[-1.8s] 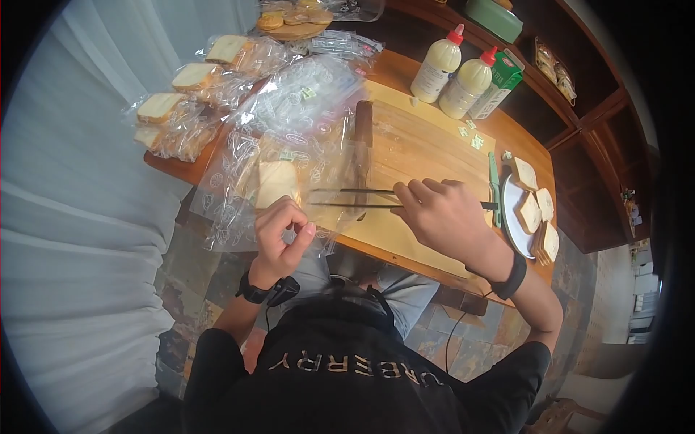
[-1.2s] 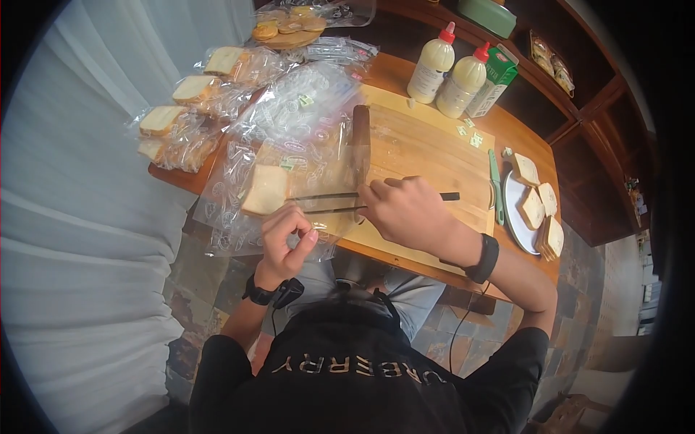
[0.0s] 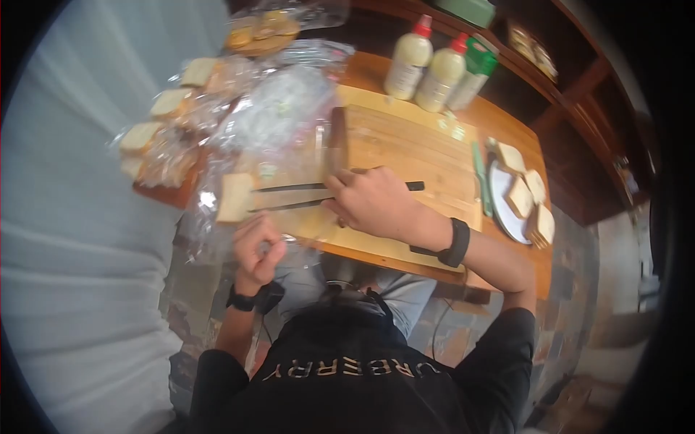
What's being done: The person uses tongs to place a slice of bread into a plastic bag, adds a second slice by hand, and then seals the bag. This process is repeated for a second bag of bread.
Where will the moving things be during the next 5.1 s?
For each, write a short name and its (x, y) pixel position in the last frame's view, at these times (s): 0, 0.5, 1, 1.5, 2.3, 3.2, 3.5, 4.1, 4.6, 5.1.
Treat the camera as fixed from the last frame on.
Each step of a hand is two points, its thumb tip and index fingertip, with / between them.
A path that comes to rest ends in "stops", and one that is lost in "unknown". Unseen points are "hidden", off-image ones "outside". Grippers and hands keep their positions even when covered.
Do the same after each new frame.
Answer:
black tongs: (328, 194) (502, 217) (542, 252) (548, 244) (447, 203) (418, 188) (415, 202) (421, 184) (425, 187) (428, 194)
slice of white bread: (519, 197) (519, 197) (519, 197) (533, 187) (361, 172) (330, 187) (323, 194) (325, 187) (328, 178) (331, 186)
clear plastic bag: (266, 195) (289, 194) (292, 195) (288, 193) (263, 200) (255, 203) (255, 202) (257, 202) stops
left hand: (284, 245)/(272, 246) (293, 242)/(282, 246) (290, 240)/(279, 243) (287, 239)/(277, 241) (287, 236)/(277, 241) (284, 237)/(276, 246) (272, 229)/(266, 240) (280, 238)/(272, 245) (286, 248)/(276, 253) (274, 219)/(274, 204)
right hand: (330, 206)/(341, 189) (506, 235)/(515, 223) (541, 258)/(548, 255) (552, 257)/(554, 256) (487, 217)/(490, 209) (446, 191)/(448, 181) (448, 202)/(441, 192) (444, 182)/(443, 172) (442, 193)/(443, 177) (446, 199)/(445, 183)

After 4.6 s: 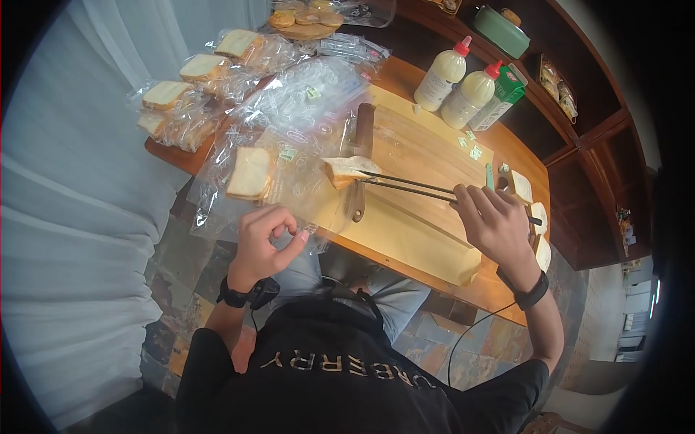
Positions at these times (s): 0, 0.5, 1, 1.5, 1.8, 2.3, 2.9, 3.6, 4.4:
black tongs: (445, 195) (446, 203) (447, 208) (418, 207) (393, 212) (376, 208) (375, 204) (476, 216) (479, 227)
slice of white bread: (350, 170) (351, 179) (354, 182) (332, 174) (310, 175) (301, 171) (300, 167) (302, 170) (297, 172)
left hand: (299, 230)/(288, 233) (292, 198)/(295, 184) (289, 193)/(290, 186) (282, 185)/(283, 178) (280, 177)/(280, 172) (283, 185)/(283, 179) (280, 192)/(281, 185) (275, 147)/(279, 125) (294, 156)/(299, 146)
right hand: (460, 204)/(464, 189) (462, 211)/(464, 195) (462, 214)/(464, 201) (437, 217)/(434, 199) (419, 226)/(410, 203) (401, 221)/(390, 195) (395, 216)/(388, 191) (481, 230)/(489, 226) (477, 241)/(489, 234)

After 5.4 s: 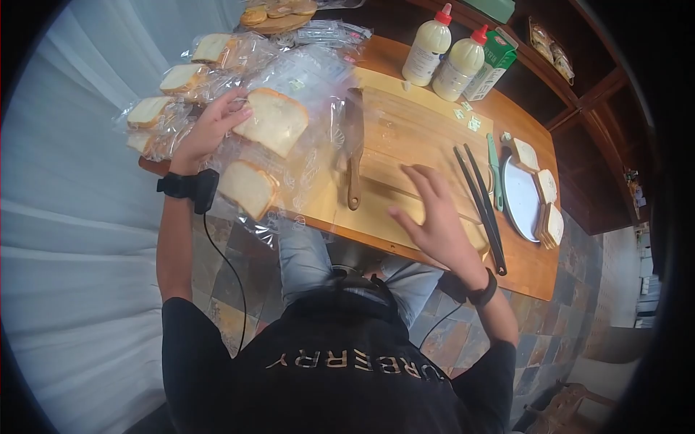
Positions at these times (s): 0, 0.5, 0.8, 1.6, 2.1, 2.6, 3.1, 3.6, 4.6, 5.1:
slice of white bread: (249, 189) (270, 185) (266, 183) (262, 187) (269, 185) (277, 183) (277, 186) (267, 191) (265, 165) (270, 170)
slice of white bread: (273, 120) (261, 106) (255, 111) (258, 133) (256, 131) (262, 132) (262, 137) (265, 126) (306, 101) (280, 131)
clear plastic bag: (271, 152) (269, 139) (266, 142) (265, 146) (266, 147) (271, 149) (272, 152) (266, 149) (284, 129) (269, 135)
left hand: (247, 109)/(251, 95) (227, 102)/(234, 87) (219, 106)/(225, 99) (236, 146)/(240, 127) (229, 144)/(236, 134) (228, 154)/(233, 143) (236, 166)/(236, 138) (206, 147)/(232, 147) (248, 167)/(260, 151) (250, 158)/(268, 147)
right hand: (396, 205)/(411, 165) (273, 131)/(286, 109) (276, 116)/(284, 110) (277, 121)/(286, 118) (276, 161)/(284, 140) (282, 154)/(286, 137) (282, 140)/(280, 141) (274, 133)/(275, 130) (311, 120)/(312, 99) (298, 159)/(285, 121)

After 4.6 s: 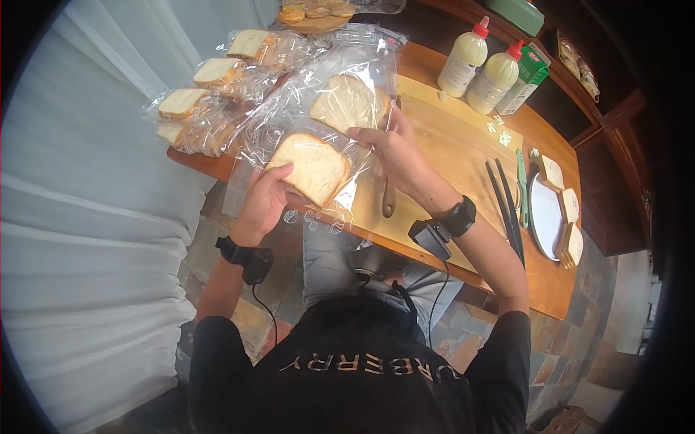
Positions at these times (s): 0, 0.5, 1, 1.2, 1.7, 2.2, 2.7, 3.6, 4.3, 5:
slice of white bread: (311, 168) (317, 174) (315, 173) (323, 171) (379, 194) (412, 210) (427, 224) (428, 253) (420, 204) (355, 146)
slice of white bread: (349, 105) (322, 134) (326, 148) (334, 149) (377, 165) (418, 174) (432, 188) (432, 232) (422, 236) (351, 125)
clear plastic bag: (326, 132) (311, 137) (311, 141) (317, 141) (370, 162) (405, 170) (418, 184) (423, 229) (402, 211) (334, 136)
left hand: (287, 167)/(299, 152) (289, 158)/(307, 148) (288, 167)/(312, 148) (304, 175)/(320, 150) (314, 187)/(320, 122) (346, 178)/(337, 160) (360, 185)/(355, 167) (344, 191)/(339, 202) (309, 169)/(313, 173) (252, 155)/(261, 136)
right hand: (354, 126)/(355, 104) (342, 164)/(330, 124) (358, 229)/(330, 143) (365, 201)/(347, 136) (413, 214)/(402, 162) (454, 206)/(451, 163) (463, 218)/(462, 184) (472, 223)/(470, 212) (497, 217)/(468, 194) (407, 148)/(405, 122)

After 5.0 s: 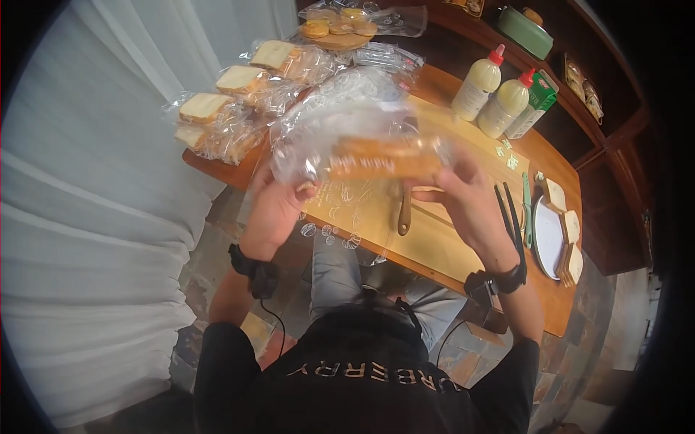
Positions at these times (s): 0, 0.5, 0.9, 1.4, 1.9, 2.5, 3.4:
slice of white bread: (382, 166) (275, 37) (276, 55) hidden hidden hidden hidden
slice of white bread: (380, 146) (275, 26) (276, 46) (296, 48) (296, 49) (289, 46) (294, 39)
clear plastic bag: (364, 155) (276, 30) (279, 49) (299, 51) (301, 55) (291, 50) (291, 41)
left hand: (281, 167)/(290, 149) (241, 32)/(235, 38) (258, 40)/(248, 41) (292, 44)/(288, 40) (301, 45)/(290, 39) (283, 75)/(289, 37) (283, 72)/(295, 31)
right hand: (432, 172)/(429, 147) (306, 25)/(309, 40) (297, 49)/(307, 60) (319, 41)/(326, 62) (353, 41)/(360, 57) (327, 67)/(326, 55) (326, 80)/(315, 58)

